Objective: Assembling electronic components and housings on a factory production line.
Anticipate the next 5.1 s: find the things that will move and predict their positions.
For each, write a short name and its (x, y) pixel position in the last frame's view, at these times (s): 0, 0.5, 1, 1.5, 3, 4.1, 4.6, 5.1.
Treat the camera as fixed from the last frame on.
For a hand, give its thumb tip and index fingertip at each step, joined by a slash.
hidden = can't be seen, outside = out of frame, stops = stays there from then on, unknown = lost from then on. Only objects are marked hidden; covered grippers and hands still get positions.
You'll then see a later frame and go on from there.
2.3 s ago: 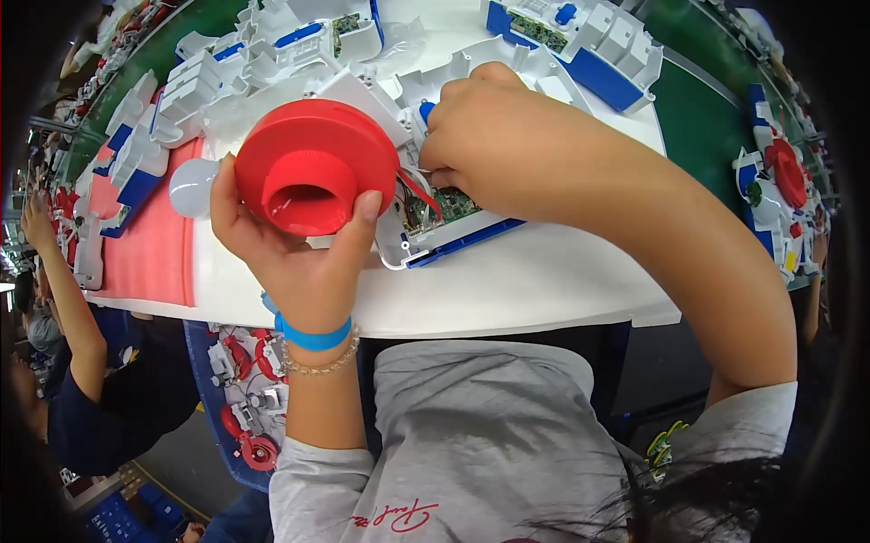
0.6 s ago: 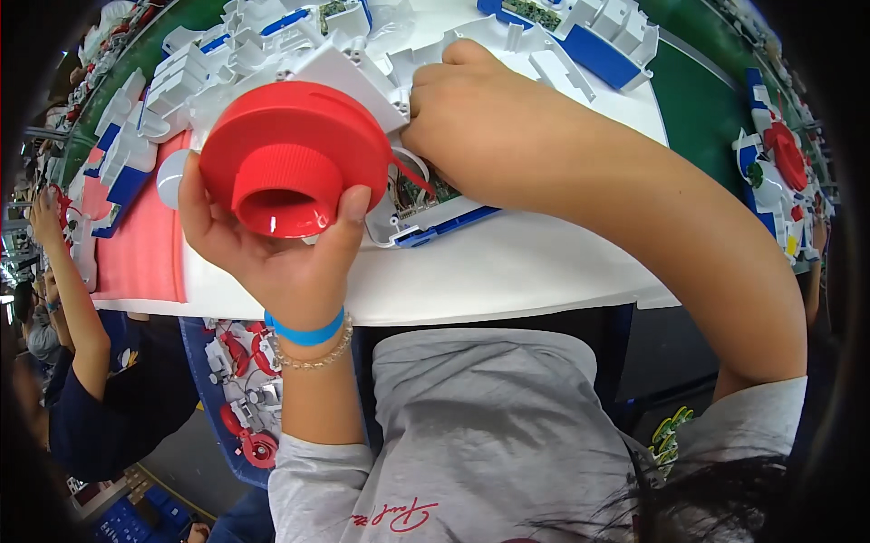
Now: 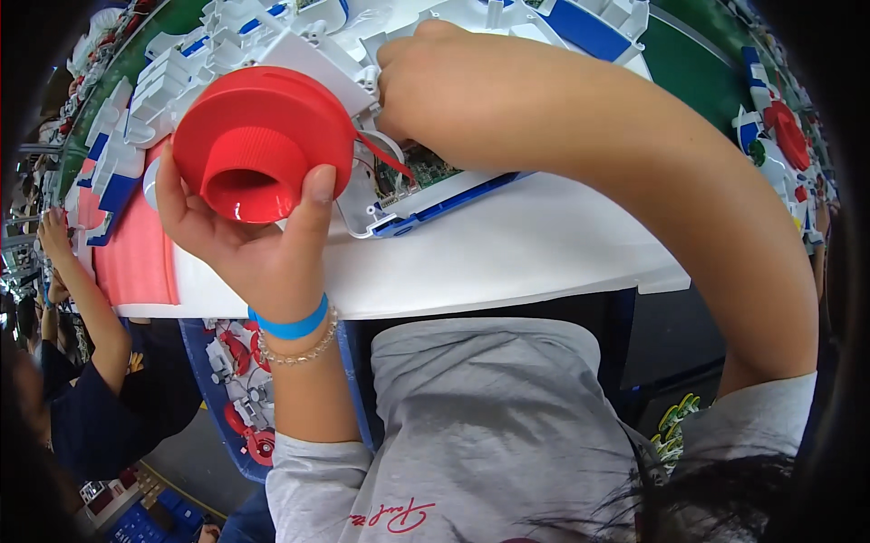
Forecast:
red round nozzle with white motor unit: (264, 140) (265, 142) (266, 145) (267, 141) (289, 128) (303, 128) (290, 132) (303, 134)
left hand: (323, 162)/(171, 148) (328, 163)/(173, 146) (343, 172)/(173, 150) (343, 170)/(174, 148) (362, 160)/(188, 125) (375, 168)/(194, 127) (365, 166)/(190, 137) (350, 155)/(217, 127)
right hand: (430, 128)/(414, 129) (432, 127)/(424, 127) (429, 142)/(433, 136) (427, 134)/(424, 136) (453, 133)/(442, 130) (462, 138)/(449, 130) (456, 143)/(448, 137) (565, 199)/(574, 165)

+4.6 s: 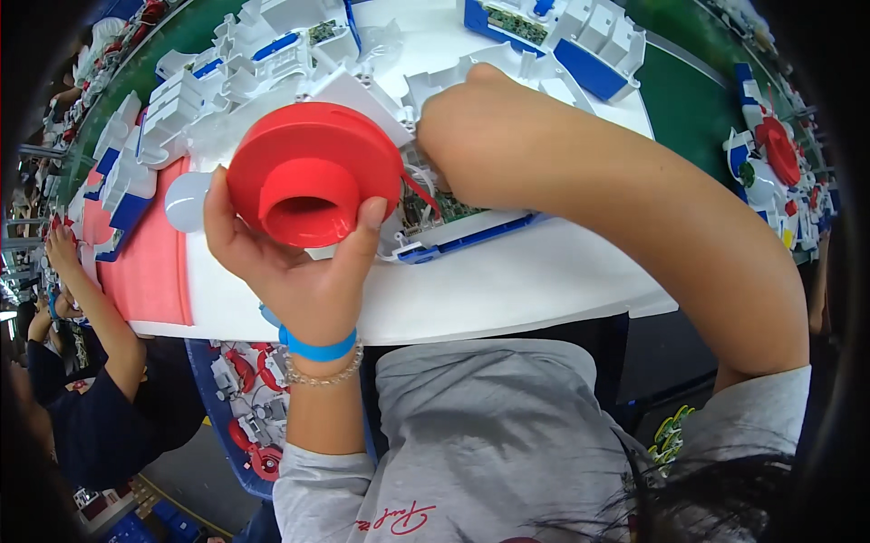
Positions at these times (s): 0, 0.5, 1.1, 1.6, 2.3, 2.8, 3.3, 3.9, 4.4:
red round nozzle with white motor unit: (315, 171) (328, 163) hidden hidden (262, 174) (287, 175) (296, 183) (304, 178) (317, 181)
yellow-green circuit board with white cable: hidden hidden hidden hidden (785, 402) (783, 364) (785, 315) (537, 32) (476, 36)
left hand: (384, 204)/(217, 169) (370, 192)/(241, 158) unknown
right hand: (464, 179)/(456, 173) (565, 240)/(573, 211) (686, 484)/(688, 484) (721, 400)/(711, 412) (777, 399)/(784, 377) (797, 305)/(791, 274) (778, 244)/(753, 220) (517, 170)/(519, 163) (507, 180)/(502, 176)

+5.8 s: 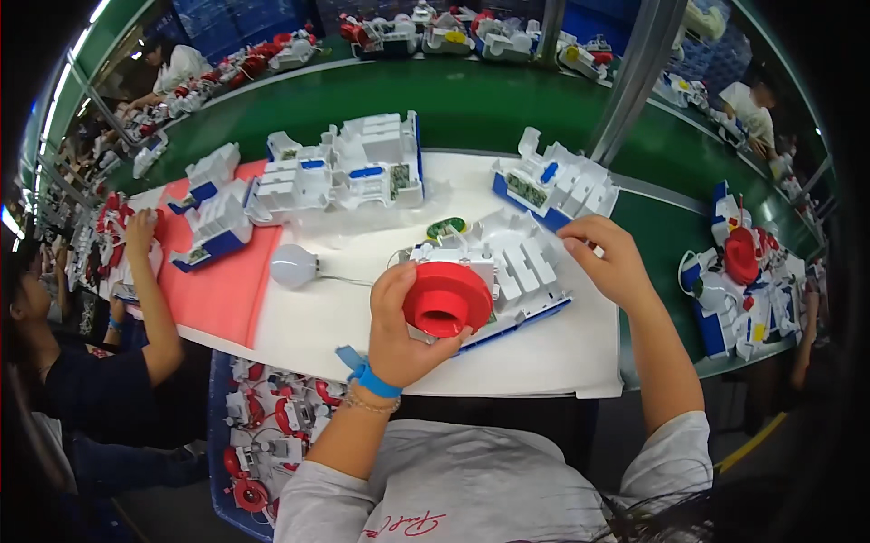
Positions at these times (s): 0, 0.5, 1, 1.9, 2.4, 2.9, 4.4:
red round nozzle with white motor unit: (447, 296) (444, 305) (438, 297) (435, 289) (435, 289) (435, 289) (449, 233)
white light bulb with wire: (292, 266) (292, 266) (292, 266) (292, 266) (297, 258) hidden (546, 219)
yellow-green circuit board with white cable: (446, 228) (438, 231) (507, 195) (581, 288) (582, 296) (578, 320) (599, 303)
left hand: (463, 330)/(417, 269) (453, 346)/(405, 283) (438, 339)/(396, 284) (333, 320)/(304, 284) (309, 276)/(283, 235) (490, 225)/(540, 218) (361, 500)/(369, 489)
right hand: (574, 242)/(568, 235) (451, 221)/(464, 203) (528, 225)/(543, 160) (576, 308)/(573, 286) (571, 321)/(571, 287) (559, 340)/(561, 311) (583, 274)/(561, 262)

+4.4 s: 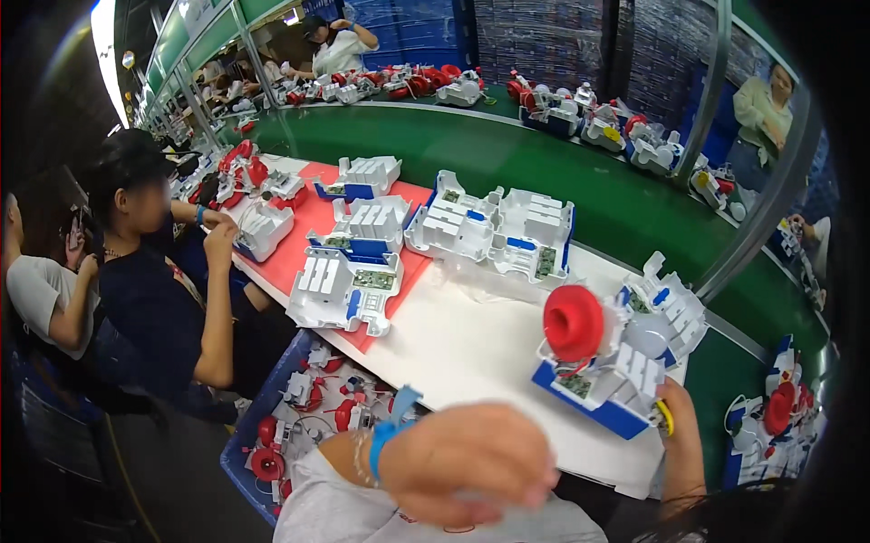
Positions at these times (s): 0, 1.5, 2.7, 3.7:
red round nozzle with white motor unit: (576, 323) (549, 118) (549, 82) (684, 287)
white and blue plastic housing: (608, 380) (561, 145) (558, 121) (673, 364)
white light bulb with wire: (648, 335) (591, 138) (597, 107) (727, 360)
yellow-green circuit board with white cable: (665, 415) (591, 175) (609, 164) (680, 443)
left hand: (498, 504)/(529, 493) (331, 295)/(338, 286) (540, 328)/(559, 308) (520, 290)/(534, 279)
right hand: (659, 389)/(645, 374) (557, 149)/(552, 159) (598, 136)/(591, 145) (707, 408)/(698, 394)

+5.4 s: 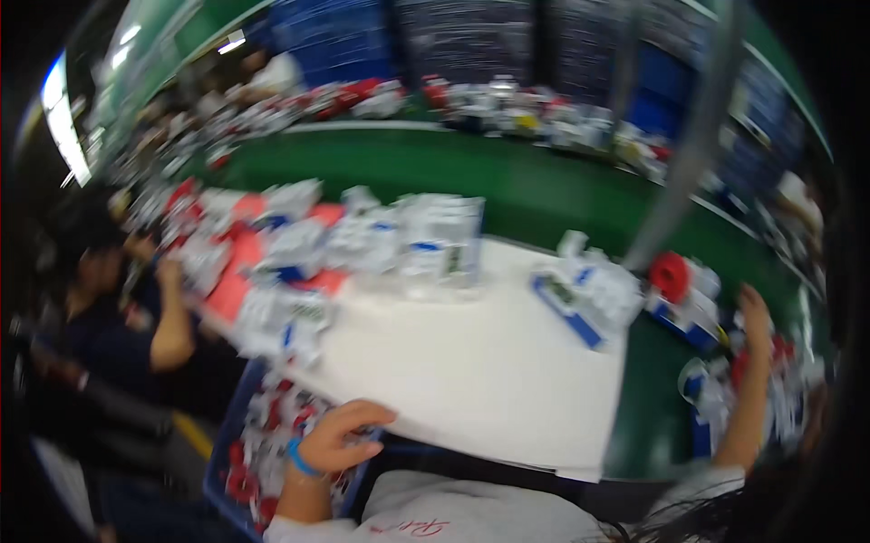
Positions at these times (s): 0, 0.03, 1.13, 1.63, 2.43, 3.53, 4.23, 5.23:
white and blue plastic housing: (711, 405) (711, 405) (711, 405) (713, 417) (583, 428) (526, 405) (537, 411) (542, 409)
red round nozzle with white motor unit: (744, 369) (744, 369) (744, 369) (744, 369) (595, 362) (467, 345) (462, 354) (474, 356)
white light bulb with wire: (710, 393) (710, 393) (710, 393) (710, 393) (539, 438) (486, 427) (486, 427) (531, 447)
left hand: (376, 447)/(387, 417) (380, 446)/(390, 417) (265, 350)/(243, 343) (452, 470)/(457, 438) (546, 435)/(563, 378) (475, 379)/(446, 325) (468, 393)/(422, 348) (482, 394)/(440, 336)
right hand: (734, 307)/(735, 300) (751, 303)/(751, 289) (544, 446)/(545, 422) (693, 446)/(714, 437) (563, 482)/(577, 468) (535, 453)/(543, 438) (533, 465)/(539, 450) (525, 463)/(521, 447)

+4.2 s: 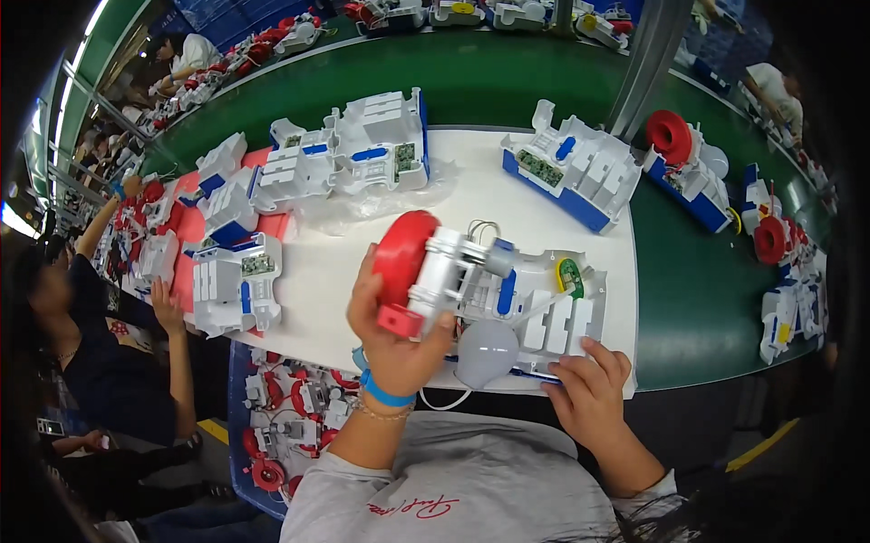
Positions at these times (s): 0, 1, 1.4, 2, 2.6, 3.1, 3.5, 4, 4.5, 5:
white and blue plastic housing: (544, 322) (549, 319) (549, 319) (549, 319) (549, 319) (545, 322) (537, 317) (553, 305) (553, 305) (541, 302)
red round nozzle with white motor unit: (424, 270) (446, 268) (448, 276) (460, 278) (469, 275) (471, 275) (477, 273) (474, 272) (471, 275) (451, 269)
white light bulb with wire: (487, 353) (544, 373) (563, 413) (573, 403) (588, 390) (613, 290) (584, 334) (519, 354) (526, 358) (505, 353)
left hand: (450, 317)/(374, 274) (468, 315)/(397, 254) (471, 327)/(393, 271) (475, 340)/(397, 278) (477, 338)/(413, 267) (478, 339)/(413, 263) (481, 331)/(419, 253) (475, 316)/(426, 248) (426, 329)/(408, 271) (409, 347)/(407, 303)
right hand: (553, 388)/(556, 370) (542, 392)/(532, 377) (555, 421)/(561, 418) (560, 411)/(574, 404) (567, 404)/(595, 389) (607, 316)/(619, 262) (573, 369)/(597, 320) (512, 400)/(529, 335) (545, 393)/(561, 346) (607, 290)/(594, 282)

